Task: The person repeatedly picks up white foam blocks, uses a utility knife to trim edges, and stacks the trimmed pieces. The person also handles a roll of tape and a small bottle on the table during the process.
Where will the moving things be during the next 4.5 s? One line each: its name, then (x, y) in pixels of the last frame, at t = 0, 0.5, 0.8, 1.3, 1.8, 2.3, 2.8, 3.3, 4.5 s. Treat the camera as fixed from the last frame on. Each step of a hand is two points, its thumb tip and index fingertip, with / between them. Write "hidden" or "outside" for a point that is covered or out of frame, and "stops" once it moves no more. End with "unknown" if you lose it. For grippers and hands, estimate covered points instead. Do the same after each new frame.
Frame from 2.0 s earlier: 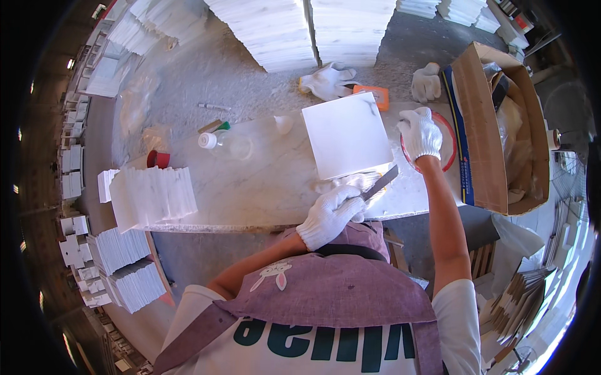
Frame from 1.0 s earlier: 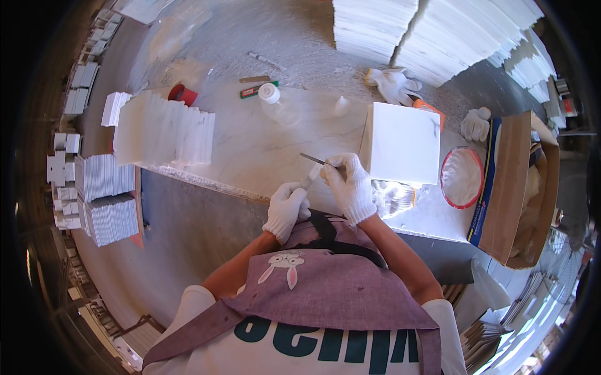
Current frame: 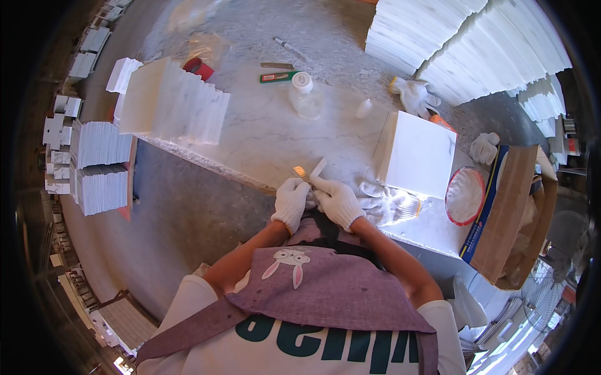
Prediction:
powder-coated metal blade: (316, 171) (320, 169) (320, 168) (320, 168) (319, 170) (318, 171) (320, 168) (320, 167) (327, 178)
gray utility knife blade: (304, 175) (320, 165) (322, 161) (310, 170) (321, 162) (322, 159) (316, 167) (312, 170) (336, 171)
left hand: (307, 179)/(309, 183) (310, 177)/(312, 181) (311, 178)/(313, 179) (311, 177)/(312, 181) (311, 175)/(313, 179) (312, 175)/(313, 180) (311, 177)/(313, 179) (311, 176)/(313, 179) (320, 183)/(315, 184)
right hand: (320, 191)/(313, 178) (330, 175)/(323, 164) (330, 174)/(322, 165) (324, 182)/(320, 169) (332, 174)/(328, 163) (331, 176)/(327, 162) (330, 178)/(326, 166) (326, 179)/(320, 167) (346, 185)/(345, 171)

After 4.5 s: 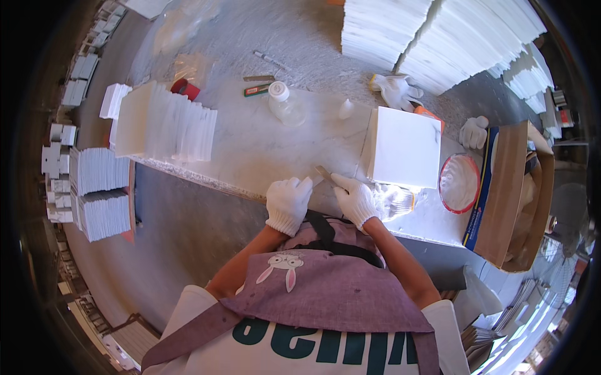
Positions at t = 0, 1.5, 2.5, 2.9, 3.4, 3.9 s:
gray utility knife blade: (325, 174) (459, 242) (427, 228) (429, 208) (409, 193) (408, 187)
left hand: (310, 188)/(305, 189) (446, 186)/(458, 173) (362, 206)/(353, 203) (397, 175)/(407, 155) (355, 176)/(353, 165) (373, 167)/(360, 159)
right hand: (337, 186)/(335, 173) (452, 260)/(461, 247) (415, 243)/(411, 237) (422, 222)/(417, 216) (410, 210)/(414, 200) (412, 205)/(414, 196)

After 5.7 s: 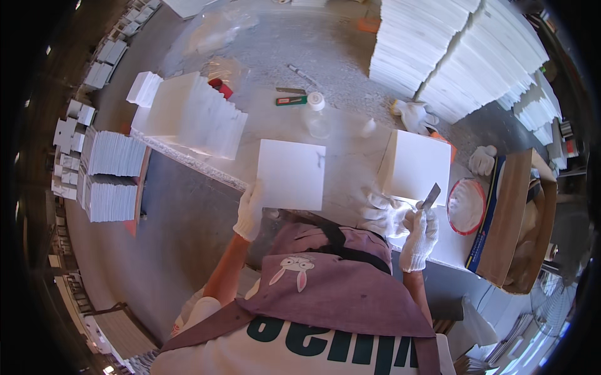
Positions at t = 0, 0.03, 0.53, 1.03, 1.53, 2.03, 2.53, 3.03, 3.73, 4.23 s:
square white marble-patterned tile: (291, 175) (286, 174) (268, 162) (268, 162) (272, 158) stops
gray utility knife blade: (430, 198) (428, 196) (416, 192) (409, 190) (397, 187) (397, 211) (413, 239) (430, 239) (438, 228) (467, 220)
left hand: (261, 181)/(269, 186) (258, 180)/(267, 185) (243, 163)/(250, 166) (248, 164)/(256, 170) (251, 161)/(243, 165) (269, 168)/(266, 166) (377, 204)/(387, 189) (391, 243)/(400, 234) (315, 244)/(305, 249) (292, 224)/(286, 220)
right hand: (422, 212)/(419, 205) (419, 211)/(417, 204) (409, 208)/(405, 203) (400, 206)/(398, 201) (392, 206)/(391, 201) (394, 226)/(390, 221) (409, 251)/(405, 248) (428, 252)/(424, 248) (439, 241)/(433, 240) (469, 237)/(470, 228)

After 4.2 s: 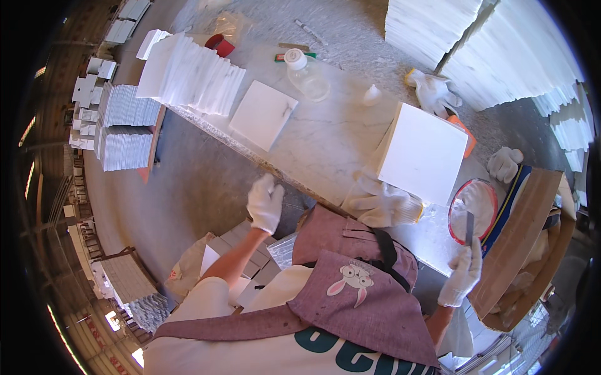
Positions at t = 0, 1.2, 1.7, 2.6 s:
gray utility knife blade: (470, 229) (481, 236) stops
clear plastic bottle with white cap: (308, 77) (308, 77) (308, 77) (245, 96)
left hand: (279, 188)/(273, 183) (266, 146)/(251, 118) (284, 127)/(262, 105) (276, 117)/(259, 94)
right hand: (467, 249)/(472, 238) (485, 239)/(487, 233) (461, 231)/(465, 222) (397, 222)/(404, 211)

